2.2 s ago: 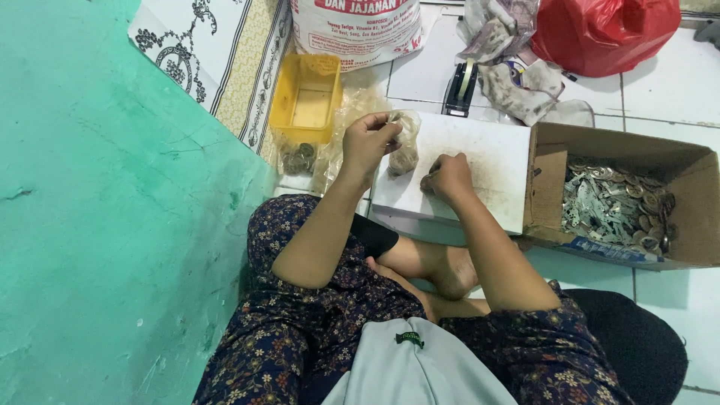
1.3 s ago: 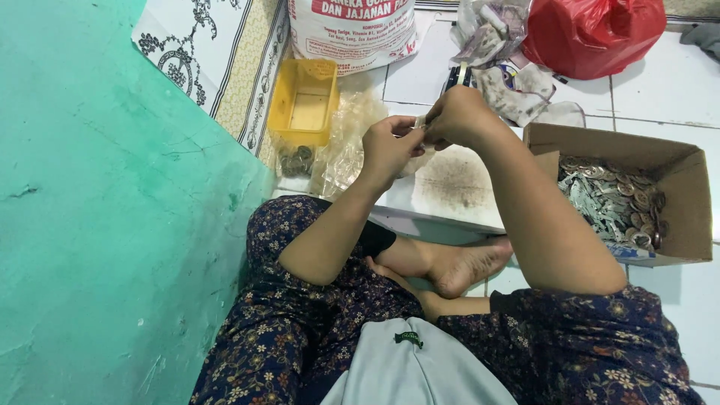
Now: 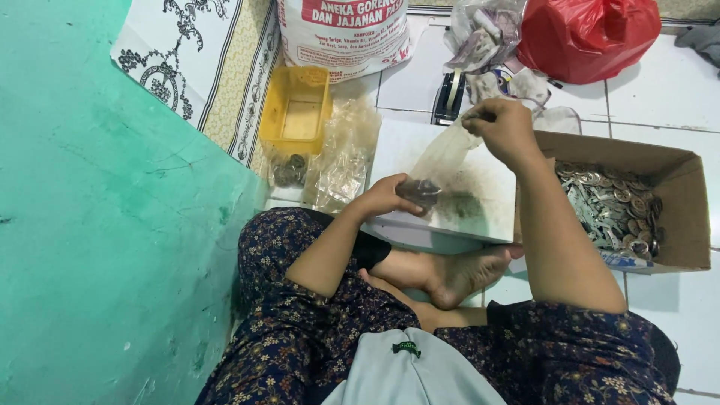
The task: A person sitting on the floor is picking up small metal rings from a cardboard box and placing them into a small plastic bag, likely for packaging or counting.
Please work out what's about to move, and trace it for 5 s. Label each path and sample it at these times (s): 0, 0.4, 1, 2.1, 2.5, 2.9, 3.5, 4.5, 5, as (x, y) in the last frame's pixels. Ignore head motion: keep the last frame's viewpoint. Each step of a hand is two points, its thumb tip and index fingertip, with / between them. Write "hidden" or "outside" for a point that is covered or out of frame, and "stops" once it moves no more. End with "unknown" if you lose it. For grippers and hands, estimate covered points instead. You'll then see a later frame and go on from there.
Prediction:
small clear plastic bag of metal rings: (436, 169) (434, 174) (429, 182) (430, 175) (430, 173) (430, 177) (427, 180) stops
left hand: (425, 215)/(416, 193) (423, 200)/(409, 192) (429, 208)/(408, 190) (424, 131)/(406, 123) (422, 127)/(410, 117) (420, 137)/(423, 128) (418, 151)/(418, 121) (419, 154)/(412, 163) (419, 165)/(423, 159)
right hand: (465, 126)/(465, 118) (464, 136)/(464, 126) (432, 158)/(447, 159) (441, 134)/(447, 133) (448, 130)/(456, 122) (445, 138)/(446, 128) (437, 152)/(445, 138) (435, 151)/(443, 156) (441, 166)/(433, 160)

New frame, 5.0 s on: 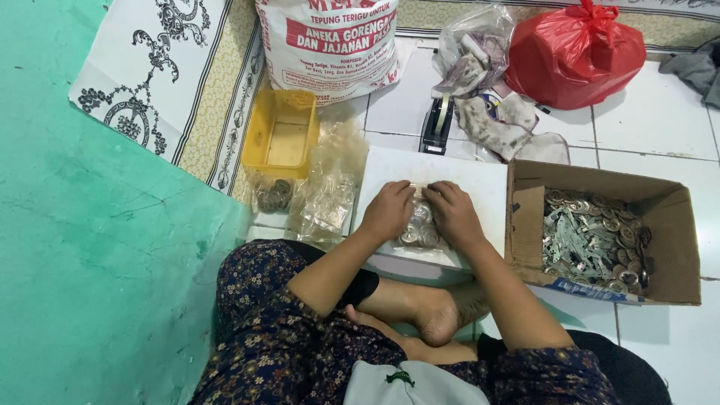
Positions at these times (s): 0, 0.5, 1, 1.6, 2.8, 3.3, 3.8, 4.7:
left hand: (409, 199)/(413, 191) (425, 225)/(417, 193) stops
right hand: (432, 199)/(424, 192) (449, 196)/(435, 189) (440, 140)/(449, 147) (441, 136)/(450, 140) (447, 159)/(452, 160) (435, 169)/(436, 169) (418, 201)/(421, 199) (420, 187)/(441, 184)

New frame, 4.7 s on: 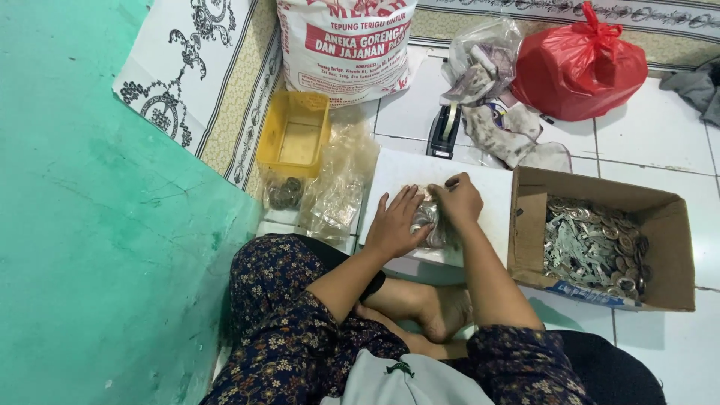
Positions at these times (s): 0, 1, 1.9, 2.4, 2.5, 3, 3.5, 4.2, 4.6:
small clear plastic bag of metal rings: (430, 219) (429, 217) (441, 217) (444, 222) (441, 220) (436, 222) (438, 223) (437, 221) (424, 227)
left hand: (430, 227)/(424, 196) (398, 205)/(414, 206) (419, 208)/(414, 198) (432, 208)/(432, 204) (438, 229)/(432, 209) (438, 229)/(428, 207) (439, 227)/(433, 213) (425, 208)/(421, 202) (418, 236)/(424, 215)
right hand: (429, 188)/(449, 186) (452, 229)/(449, 215) (458, 224)/(468, 211) (467, 218)/(466, 210) (452, 233)/(457, 208) (453, 230)/(459, 217) (462, 222)/(466, 218) (457, 222)/(464, 210) (421, 251)/(424, 226)

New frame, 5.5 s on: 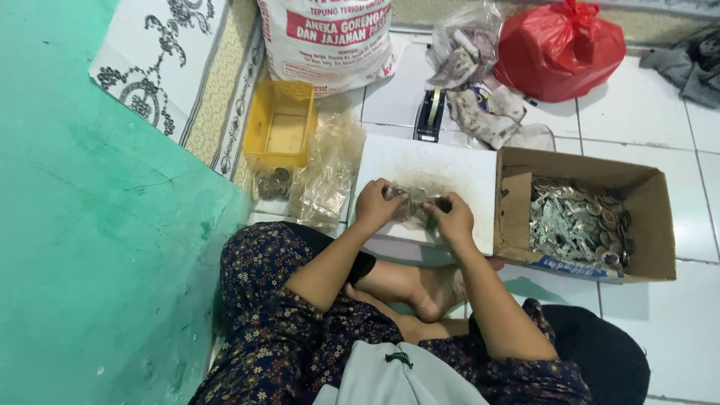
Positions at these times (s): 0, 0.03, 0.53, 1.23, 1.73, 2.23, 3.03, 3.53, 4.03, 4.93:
small clear plastic bag of metal rings: (413, 204) (413, 204) (358, 186) (266, 186) (260, 184) (262, 188) (271, 187) (270, 194) stops
left hand: (406, 199)/(391, 191) (408, 198)/(393, 192) (353, 195)/(335, 171) (252, 192)/(247, 182) (252, 196)/(241, 181) (252, 206)/(251, 197) (262, 209)/(263, 199) (333, 163)/(333, 154) (547, 204)/(551, 200) (597, 235)/(602, 223)
right hand: (423, 206)/(435, 201) (421, 206)/(432, 202) (377, 195)/(386, 180) (270, 189)/(281, 179) (253, 190)/(271, 187) (275, 195)/(275, 197) (280, 197)/(279, 198) (351, 178)/(346, 168) (576, 209)/(575, 198) (606, 239)/(627, 237)

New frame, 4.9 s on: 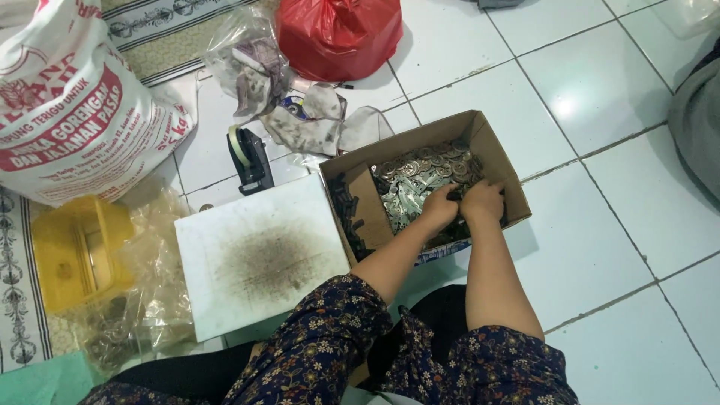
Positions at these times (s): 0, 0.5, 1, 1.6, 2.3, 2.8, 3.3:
handful of shiny metal rings: (459, 195) (462, 200) (459, 189) (443, 191) (433, 192) (424, 194) (405, 196)
left hand: (454, 207)/(457, 188) (462, 209)/(459, 188) (458, 195)/(443, 183) (431, 194)/(424, 192) (421, 189)/(419, 187) (419, 197)/(412, 189) (400, 199)/(400, 190)
right hand: (470, 200)/(488, 186) (477, 200)/(481, 201) (460, 188)/(466, 181) (452, 190)/(457, 185) (427, 203)/(432, 190) (429, 193)/(435, 190) (410, 201)/(413, 195)

